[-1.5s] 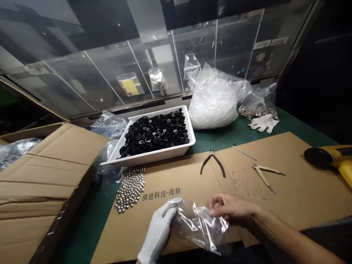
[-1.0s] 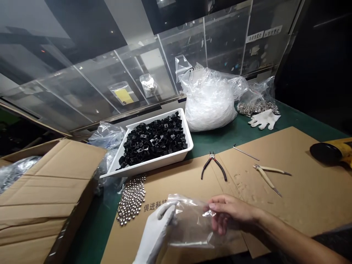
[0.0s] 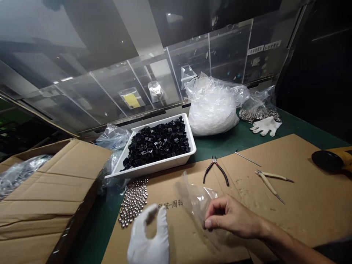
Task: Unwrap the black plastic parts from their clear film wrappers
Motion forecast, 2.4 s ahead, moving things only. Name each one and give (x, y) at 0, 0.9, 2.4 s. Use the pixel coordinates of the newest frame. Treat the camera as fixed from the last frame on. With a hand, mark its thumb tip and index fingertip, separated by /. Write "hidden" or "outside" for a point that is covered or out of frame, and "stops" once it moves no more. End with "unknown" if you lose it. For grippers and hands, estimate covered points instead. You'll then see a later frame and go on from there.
left hand: (165, 210)/(155, 206) (199, 224)/(198, 232) (195, 229)/(201, 236)
right hand: (207, 226)/(207, 226) (196, 237)/(201, 233) (201, 235)/(203, 239)

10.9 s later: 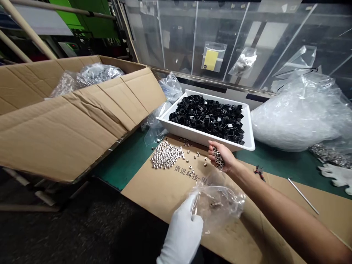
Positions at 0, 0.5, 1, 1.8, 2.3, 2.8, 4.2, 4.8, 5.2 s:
clear plastic zip bag: (217, 203) (220, 214) (210, 204) (214, 208) (212, 208) (207, 216) (204, 203) stops
left hand: (195, 219)/(200, 189) (206, 208)/(213, 203) (202, 206)/(208, 188) (192, 210)/(199, 194) (193, 210)/(200, 193) (188, 206)/(195, 196) (169, 152)/(165, 144) (165, 152)/(166, 143) (166, 154)/(167, 145)
right hand: (209, 142)/(213, 149) (193, 174)/(200, 189) unknown

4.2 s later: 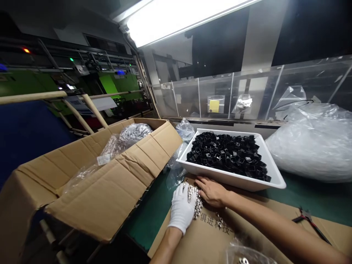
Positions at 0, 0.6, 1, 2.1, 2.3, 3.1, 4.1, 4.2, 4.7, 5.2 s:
clear plastic zip bag: (249, 254) (249, 254) (249, 254) (249, 254) (249, 254) (249, 254) (249, 254) (249, 254) outside outside
bunch of small silver metal nuts: (194, 198) (195, 206) (196, 198) (202, 210) (201, 211) (207, 210) (211, 208) stops
left hand: (194, 195)/(188, 185) (190, 194)/(189, 183) (191, 197)/(191, 186) (195, 197)/(196, 193) (194, 195)/(195, 199) (198, 195)/(196, 200) (186, 184)/(192, 201) (196, 186)/(202, 205) (246, 223)/(259, 255) (267, 246)/(274, 258)
right hand: (199, 193)/(196, 182) (193, 191)/(186, 185) (196, 203)/(195, 183) (194, 204)/(196, 204) (196, 201)/(197, 201) (204, 178)/(206, 184) outside outside (270, 262)/outside (274, 261)/(268, 260)

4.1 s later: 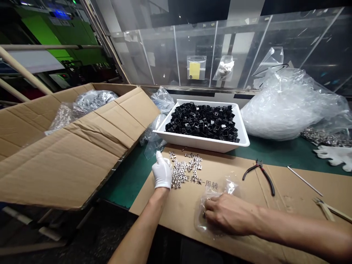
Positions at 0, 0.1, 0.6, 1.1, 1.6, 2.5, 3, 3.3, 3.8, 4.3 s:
clear plastic zip bag: (213, 216) (213, 216) (235, 209) (237, 208) (220, 212) stops
left hand: (160, 153)/(166, 166) (169, 153)/(175, 168) (212, 175)/(219, 195) (225, 188)/(230, 195) (165, 184)/(165, 171) (170, 186)/(173, 183) (201, 205)/(206, 197) (181, 197)/(170, 179) (182, 181)/(176, 174) (181, 179)/(180, 174)
right hand: (211, 219)/(215, 220) (215, 214)/(214, 217) (226, 198)/(224, 201) (229, 196)/(226, 197) (211, 171)/(200, 155) (199, 168)/(196, 164) (212, 176)/(206, 173) (224, 220)/(217, 222) (197, 185)/(188, 163) (194, 173)/(190, 170)

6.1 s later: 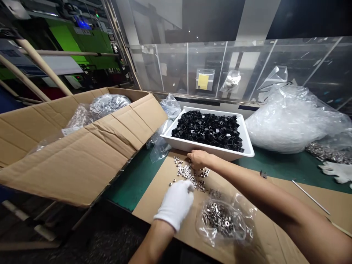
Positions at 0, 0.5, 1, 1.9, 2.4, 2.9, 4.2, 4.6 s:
left hand: (189, 194)/(194, 192) (190, 192)/(188, 183) (176, 188)/(178, 189) (222, 215)/(223, 214) (186, 195)/(187, 188) (187, 193)/(189, 195) (183, 175)/(185, 171) (184, 173)/(185, 172)
right hand: (193, 165)/(190, 160) (197, 168)/(192, 168) (223, 219)/(217, 222) (178, 169)/(174, 161) (183, 167)/(179, 165) (228, 225)/(217, 225) (195, 173)/(187, 171) (191, 174)/(187, 170)

